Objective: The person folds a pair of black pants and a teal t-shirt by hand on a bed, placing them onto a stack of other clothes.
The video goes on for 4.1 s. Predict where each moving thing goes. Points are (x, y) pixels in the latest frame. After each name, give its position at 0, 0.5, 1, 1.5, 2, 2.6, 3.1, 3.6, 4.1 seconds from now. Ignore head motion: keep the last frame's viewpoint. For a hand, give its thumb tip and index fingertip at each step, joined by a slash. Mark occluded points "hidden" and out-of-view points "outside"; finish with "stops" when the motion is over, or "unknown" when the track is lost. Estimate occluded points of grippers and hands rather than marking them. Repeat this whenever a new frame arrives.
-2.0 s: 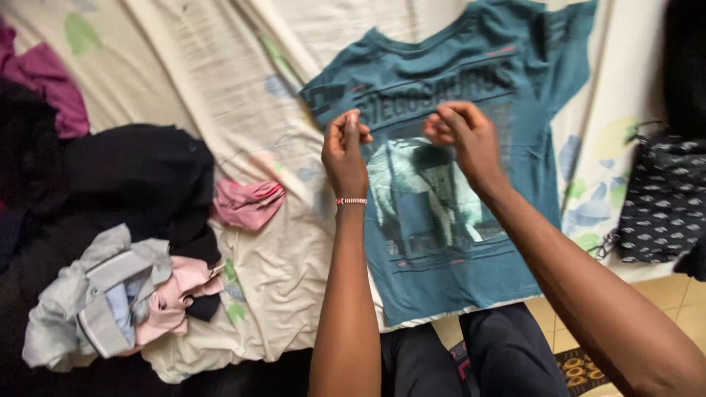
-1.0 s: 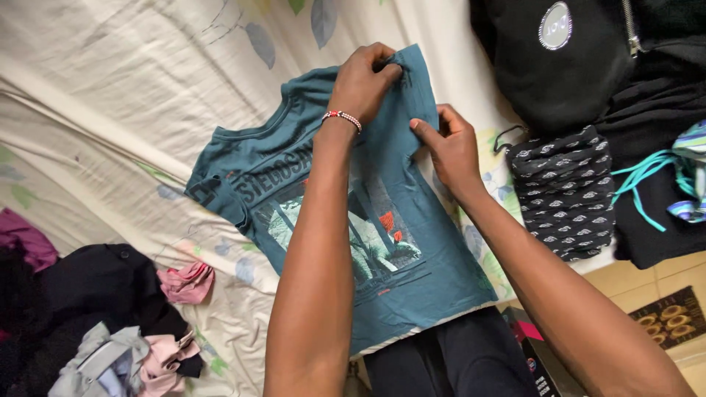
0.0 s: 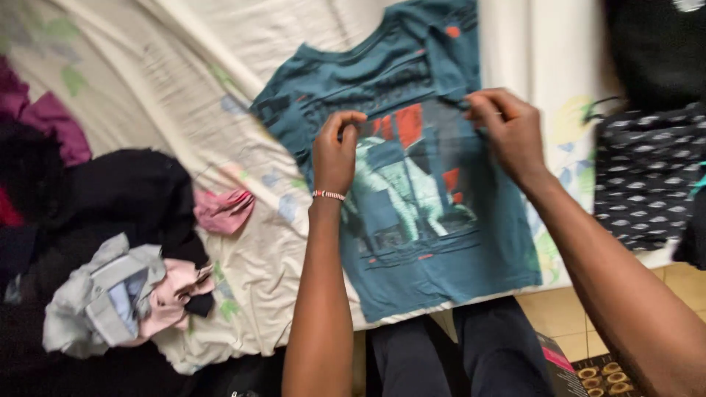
teal stegosaurus t-shirt: (408, 165) (408, 165) (383, 154) (371, 168) (400, 162) (375, 170) stops
left hand: (350, 126)/(361, 121) (294, 115)/(290, 108) (292, 115)/(282, 120) (293, 127)/(283, 135) (364, 276)/(351, 267) (370, 312)/(365, 302) (372, 269)/(371, 265) (468, 102)/(463, 89) (457, 101)/(450, 93)
right hand: (468, 105)/(462, 106) (355, 259)/(361, 252) (357, 265)/(370, 267) (360, 262)/(368, 269) (376, 236)/(378, 247) (366, 256)/(374, 253) (414, 265)/(421, 263) (462, 228)/(477, 214) (468, 229)/(480, 220)

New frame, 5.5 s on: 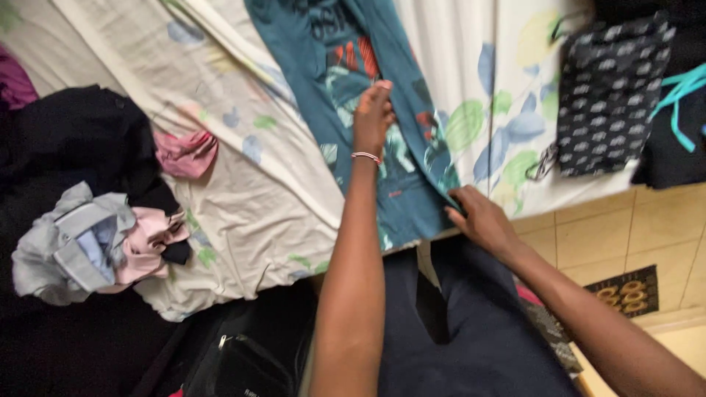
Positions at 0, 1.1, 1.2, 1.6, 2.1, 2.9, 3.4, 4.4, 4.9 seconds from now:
teal stegosaurus t-shirt: (359, 105) (369, 112) (367, 112) (361, 154) (339, 143) (316, 100) (331, 97) (370, 191) (360, 195)
left hand: (383, 85)/(385, 85) (375, 249)/(372, 228) (367, 241)/(369, 226) (358, 283)/(365, 275) (305, 185)/(302, 177) (249, 82)/(230, 67) (331, 185)/(320, 154) (325, 190)/(323, 192) (321, 187)/(314, 166)
right hand: (446, 213)/(451, 195) (446, 229)/(429, 209) (443, 225)/(427, 209) (444, 263)/(439, 256) (395, 157)/(387, 149) (330, 44)/(326, 16) (371, 177)/(355, 144) (400, 171)/(405, 163) (384, 177)/(392, 156)

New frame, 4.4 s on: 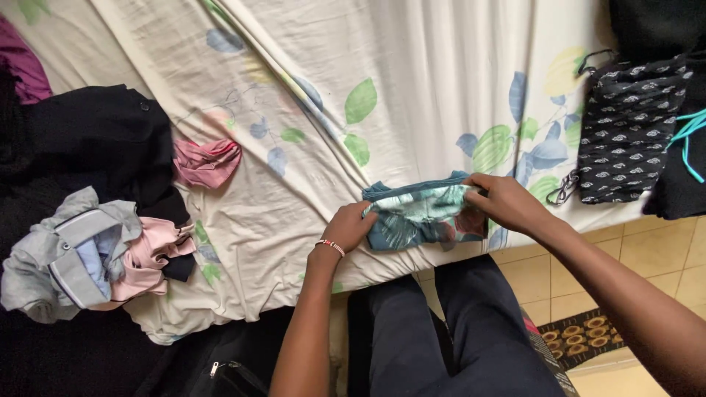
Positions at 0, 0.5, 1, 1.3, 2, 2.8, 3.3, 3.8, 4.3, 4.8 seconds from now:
teal stegosaurus t-shirt: (425, 214) (416, 218) (414, 194) (412, 210) (397, 194) (413, 267) (494, 310) (566, 322) (666, 261) outside
left hand: (377, 214)/(371, 215) (373, 211)/(365, 187) (368, 240)/(372, 224) (359, 239)/(358, 220) (394, 234)/(394, 209) (347, 246)/(340, 234) (430, 279)/(427, 260) (520, 291)/(496, 271) (658, 217)/(622, 204) outside
right hand: (467, 194)/(467, 185) (448, 201)/(452, 178) (466, 234)/(465, 215) (482, 192)/(477, 183) (470, 149)/(483, 131) (460, 277)/(453, 247) (537, 324)/(519, 292) (583, 321)/(560, 287) (660, 265)/(635, 239) outside/(705, 193)

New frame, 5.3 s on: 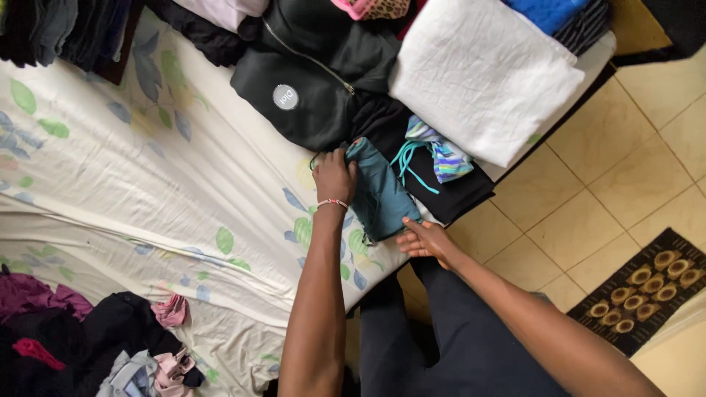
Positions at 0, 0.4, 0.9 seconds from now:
teal stegosaurus t-shirt: (381, 193) (381, 194) (379, 250)
left hand: (355, 162)/(344, 149) (382, 191)/(377, 188) (367, 356)/(364, 346)
right hand: (406, 218)/(405, 229) (400, 231)/(403, 225) (456, 294)/(449, 294)

